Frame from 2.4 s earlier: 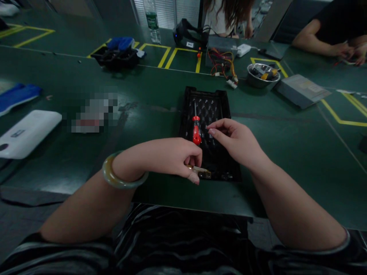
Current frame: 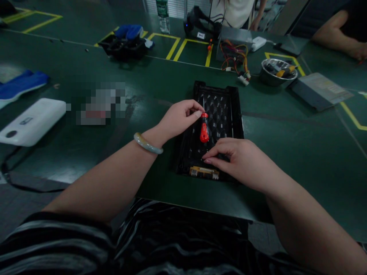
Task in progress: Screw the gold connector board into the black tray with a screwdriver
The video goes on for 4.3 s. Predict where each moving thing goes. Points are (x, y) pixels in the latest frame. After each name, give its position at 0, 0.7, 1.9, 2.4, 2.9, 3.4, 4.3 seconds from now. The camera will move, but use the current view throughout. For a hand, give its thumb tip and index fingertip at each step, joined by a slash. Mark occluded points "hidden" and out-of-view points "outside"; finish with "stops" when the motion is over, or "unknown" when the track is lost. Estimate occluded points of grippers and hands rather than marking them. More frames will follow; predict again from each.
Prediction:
red and black screwdriver: (204, 125) (204, 125) (204, 125) (204, 125) (207, 123) (211, 125) (287, 126)
left hand: (200, 114)/(203, 114) (200, 114)/(203, 113) (212, 137)/(212, 134) (204, 141)/(204, 140) (201, 151)/(201, 152) (197, 148)/(202, 149) (201, 143)/(205, 141)
right hand: (208, 160)/(204, 161) (206, 165)/(203, 168) (214, 135)/(217, 128) (213, 140)/(209, 134) (216, 138)/(205, 130) (220, 135)/(207, 125) (323, 125)/(300, 98)

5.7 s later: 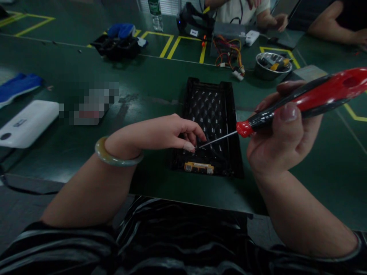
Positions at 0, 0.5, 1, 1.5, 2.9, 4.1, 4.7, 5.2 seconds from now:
red and black screwdriver: (292, 105) (297, 107) (294, 109) (276, 119) (243, 113) (242, 122) (244, 124) (245, 126)
left hand: (195, 148)/(203, 142) (195, 148)/(204, 143) (194, 150)/(203, 147) (191, 154)/(198, 154) (193, 141)/(201, 142) (194, 143)/(202, 143) (189, 149)/(198, 150) (188, 150)/(198, 151)
right hand: (282, 114)/(292, 90) (285, 117)/(297, 94) (280, 123)/(291, 98) (254, 134)/(257, 110) (234, 117)/(238, 99) (231, 134)/(244, 110) (234, 137)/(245, 112) (237, 139)/(247, 115)

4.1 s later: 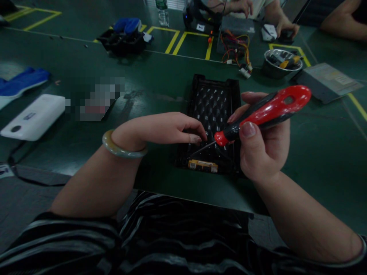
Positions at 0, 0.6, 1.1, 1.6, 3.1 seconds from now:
red and black screwdriver: (257, 119) (260, 121) (261, 122) (262, 123) (270, 124)
left hand: (199, 141)/(207, 141) (194, 147)/(202, 148) (193, 148)/(202, 149) (192, 147)/(202, 151) (193, 152)/(202, 152)
right hand: (240, 132)/(256, 107) (244, 135)/(258, 109) (247, 137)/(260, 112) (248, 137)/(258, 110) (252, 142)/(266, 113)

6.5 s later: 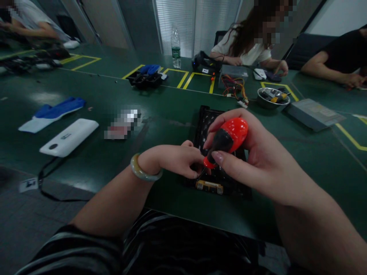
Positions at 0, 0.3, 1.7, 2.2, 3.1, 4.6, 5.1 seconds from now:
red and black screwdriver: (225, 141) (225, 141) (230, 126) (272, 109) (244, 130) (300, 112) (258, 136)
left hand: (197, 174)/(204, 175) (198, 174)/(203, 175) (207, 153)/(209, 154) (212, 162)/(216, 158) (221, 177)/(223, 181) (225, 173)/(222, 175) (218, 178)/(219, 179)
right hand: (212, 161)/(208, 128) (207, 160)/(212, 117) (221, 130)/(224, 113) (259, 112)/(267, 96) (234, 133)/(245, 123) (278, 118)/(295, 90) (243, 143)/(249, 129)

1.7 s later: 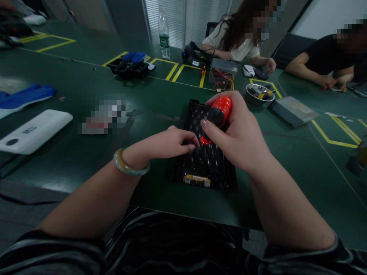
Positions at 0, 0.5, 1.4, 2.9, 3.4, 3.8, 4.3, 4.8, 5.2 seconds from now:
red and black screwdriver: (216, 118) (255, 100) (230, 123) (280, 103) (241, 128) (240, 129) (242, 128) (247, 129) (241, 136)
left hand: (195, 147)/(198, 148) (200, 156)/(204, 152) (209, 171)/(210, 175) (213, 166)/(209, 169) (206, 172)/(207, 172) (205, 173)/(207, 173) (205, 173)/(207, 174) (205, 172)/(207, 173) (207, 172)/(211, 168)
right hand: (207, 123)/(210, 105) (243, 103)/(251, 86) (220, 126)/(230, 115) (261, 109)/(277, 81) (227, 135)/(234, 121) (226, 137)/(233, 121) (230, 137)/(234, 123) (231, 136)/(236, 119) (230, 145)/(231, 127)

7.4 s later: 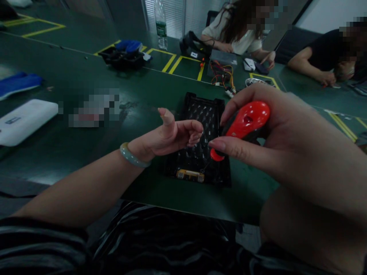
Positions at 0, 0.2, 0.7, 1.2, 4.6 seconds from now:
red and black screwdriver: (241, 128) (235, 124) (241, 125) (265, 106) (253, 121)
left hand: (161, 95)/(197, 135) (179, 98)/(195, 133) (206, 142)/(210, 149) (207, 155)/(216, 156) (203, 165)/(204, 163)
right hand: (216, 143)/(227, 126) (223, 140)/(230, 109) (229, 142)/(234, 100) (251, 123)/(259, 95) (234, 137)/(262, 114)

